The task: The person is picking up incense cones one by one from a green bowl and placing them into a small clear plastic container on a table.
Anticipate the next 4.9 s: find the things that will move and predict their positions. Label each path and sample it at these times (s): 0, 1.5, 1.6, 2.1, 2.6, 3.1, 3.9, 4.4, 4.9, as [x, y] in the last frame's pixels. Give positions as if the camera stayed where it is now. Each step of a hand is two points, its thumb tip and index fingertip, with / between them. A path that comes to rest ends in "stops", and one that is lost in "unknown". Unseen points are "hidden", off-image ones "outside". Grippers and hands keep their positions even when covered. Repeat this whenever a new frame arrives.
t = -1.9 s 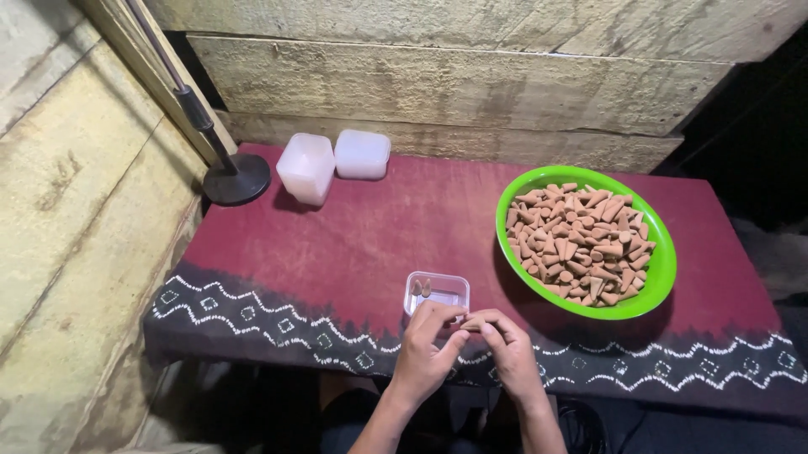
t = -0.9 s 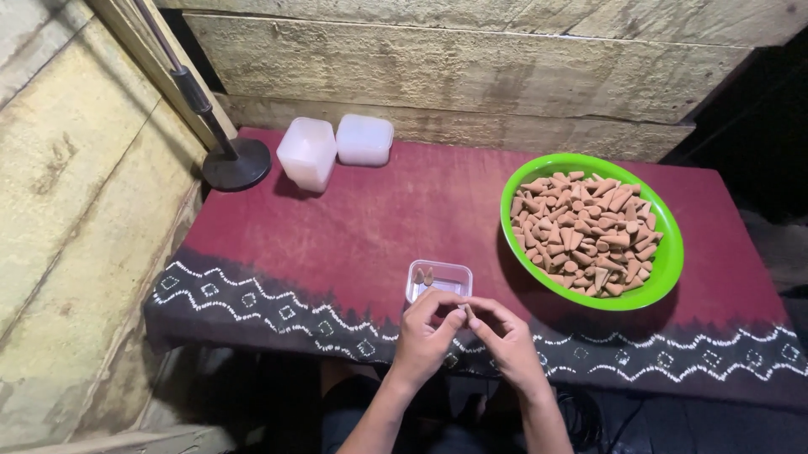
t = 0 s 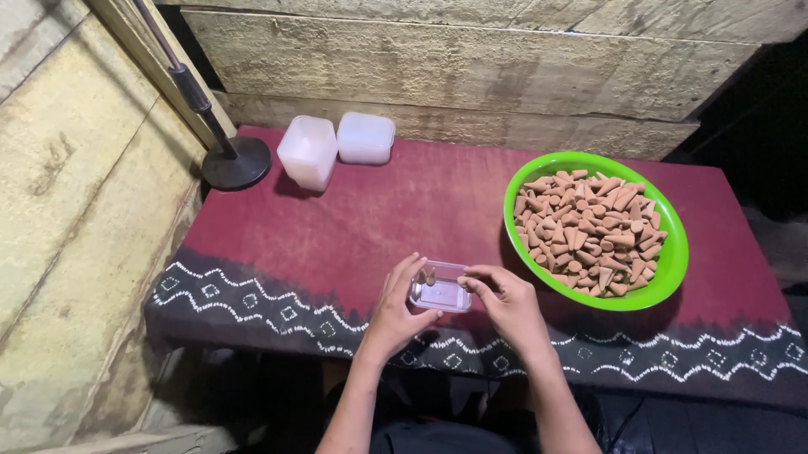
brown incense cone: [465, 282] [444, 277] [444, 275] [445, 277] [444, 277] [445, 277] [444, 278] [438, 283] [438, 283]
right hand: [469, 279]/[462, 270] [454, 281]/[455, 272] [453, 281]/[453, 274] [458, 278]/[459, 267] [450, 284]/[448, 263] [451, 285]/[450, 264] [448, 283]/[447, 258] [459, 321]/[479, 262] [457, 325]/[476, 267]

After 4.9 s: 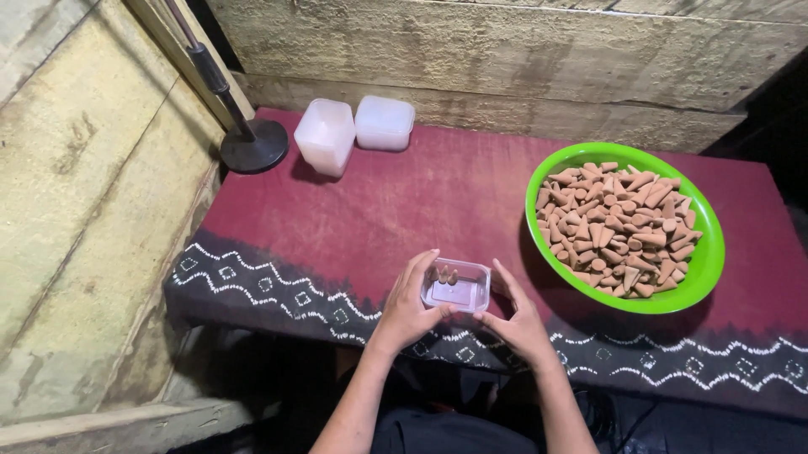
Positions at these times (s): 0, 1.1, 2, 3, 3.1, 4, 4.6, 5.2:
brown incense cone: hidden hidden hidden [545, 305] [522, 305] [497, 297] [492, 299] [481, 294]
left hand: [459, 311]/[436, 252] [428, 275]/[429, 274] [608, 272]/[606, 267] [526, 318]/[531, 304] [514, 315]/[515, 305] [488, 306]/[491, 297] [484, 307]/[489, 297] [475, 300]/[479, 286]
right hand: [471, 320]/[494, 261] [579, 315]/[567, 306] [623, 277]/[634, 271] [548, 313]/[558, 299] [524, 313]/[535, 301] [498, 304]/[497, 298] [502, 300]/[499, 290] [490, 302]/[486, 302]

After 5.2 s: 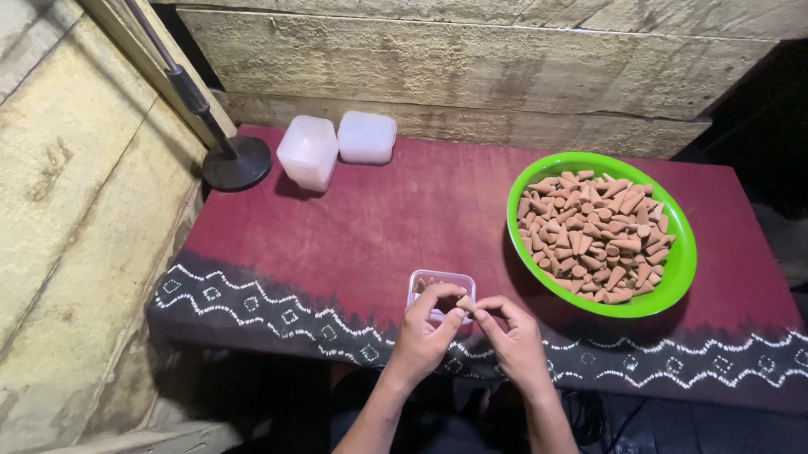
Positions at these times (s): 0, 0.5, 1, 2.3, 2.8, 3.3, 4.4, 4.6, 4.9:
brown incense cone: [466, 304] [464, 300] [472, 309] [468, 320] [466, 312] [470, 305] [473, 308] stops
left hand: [461, 310]/[464, 296] [465, 301]/[460, 295] [469, 312]/[461, 304] [463, 313]/[460, 316] [462, 315]/[463, 315] [472, 320]/[465, 322] [462, 307]/[466, 307] stops
right hand: [475, 311]/[471, 311] [474, 310]/[471, 306] [482, 312]/[480, 305] [464, 333]/[463, 305] [469, 319]/[476, 320] [480, 305]/[476, 288] [472, 315]/[479, 306] [468, 319]/[475, 310] [478, 321]/[467, 305]

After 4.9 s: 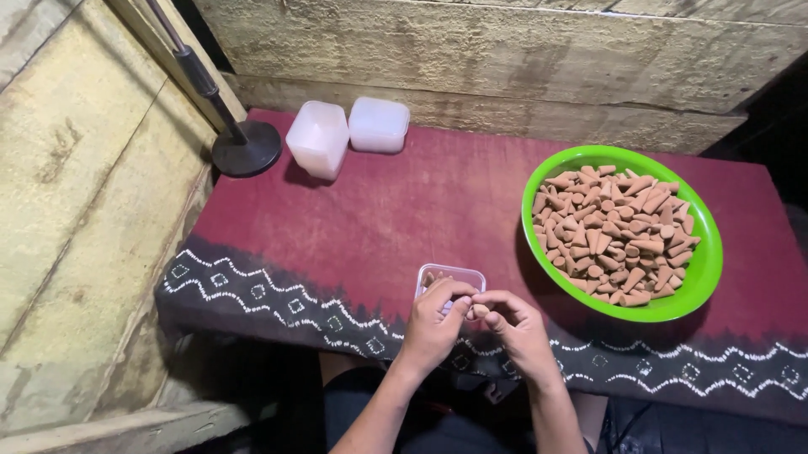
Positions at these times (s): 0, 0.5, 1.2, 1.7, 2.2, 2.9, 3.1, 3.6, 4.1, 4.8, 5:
brown incense cone: [480, 310] [479, 306] [460, 284] [459, 283] [462, 283] [460, 283] [461, 284] [461, 281] [461, 283] [477, 273] [472, 279]
left hand: [467, 297]/[476, 297] [449, 295]/[455, 295] [443, 309]/[429, 264] [450, 315]/[433, 265] [450, 314]/[430, 264] [449, 313]/[430, 264] [449, 314]/[430, 263] [448, 312]/[431, 263] stops
right hand: [486, 317]/[475, 300] [484, 303]/[482, 297] [463, 291]/[465, 284] [461, 291]/[465, 280] [466, 290]/[467, 278] [467, 285]/[473, 272] [472, 286]/[476, 279] [478, 278]/[473, 277] [473, 284]/[475, 283] [481, 291]/[485, 283] [478, 289]/[481, 286]

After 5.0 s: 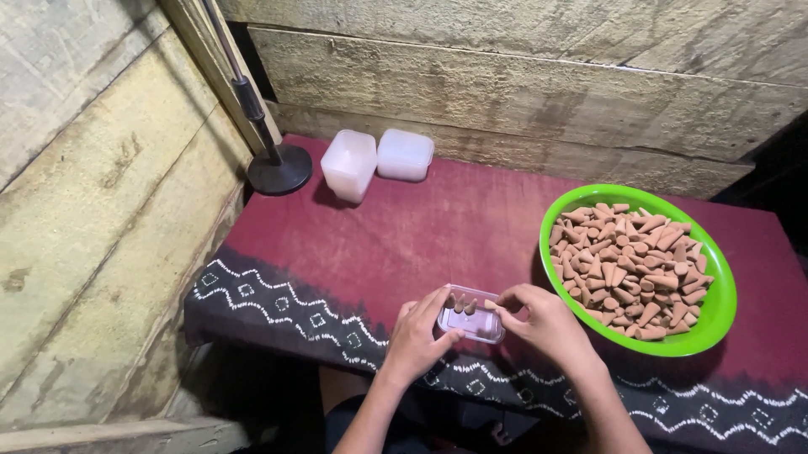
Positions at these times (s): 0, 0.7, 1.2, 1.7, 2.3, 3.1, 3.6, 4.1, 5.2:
left hand: [465, 330]/[448, 287] [462, 332]/[448, 287] [464, 334]/[450, 287] [464, 335]/[450, 286] [464, 336]/[450, 287] [466, 336]/[452, 289] [467, 349]/[459, 315] [473, 344]/[461, 312] [474, 346]/[463, 293]
right hand: [496, 314]/[499, 310] [480, 313]/[488, 311] [483, 313]/[486, 308] [482, 313]/[484, 306] [480, 314]/[487, 307] [483, 312]/[486, 305] [480, 324]/[488, 313] [468, 324]/[483, 312] [472, 323]/[485, 312]

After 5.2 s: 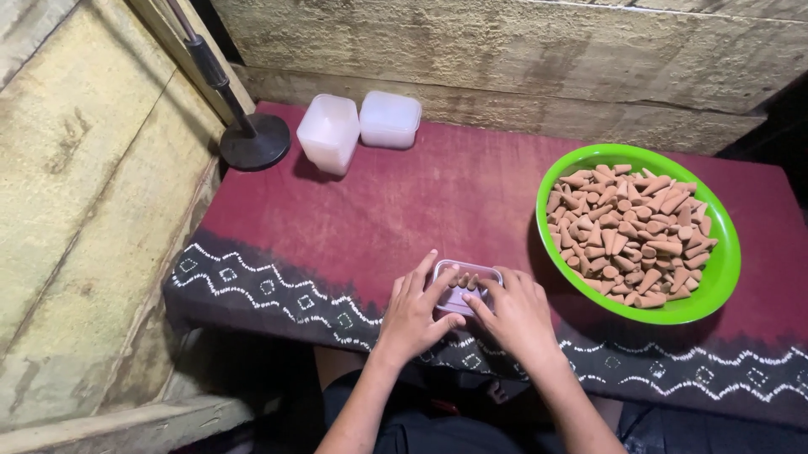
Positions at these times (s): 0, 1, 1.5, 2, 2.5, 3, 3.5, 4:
left hand: [469, 322]/[457, 267] [462, 318]/[445, 258] [468, 330]/[456, 291] [474, 325]/[456, 290] [464, 326]/[446, 294] [464, 314]/[448, 290] [464, 314]/[450, 290] [487, 319]/[469, 288]
right hand: [467, 297]/[480, 284] [462, 290]/[473, 281] [481, 299]/[484, 261] [471, 319]/[497, 254] [471, 318]/[488, 263] [469, 319]/[484, 266] [470, 317]/[480, 271] [471, 318]/[491, 261]

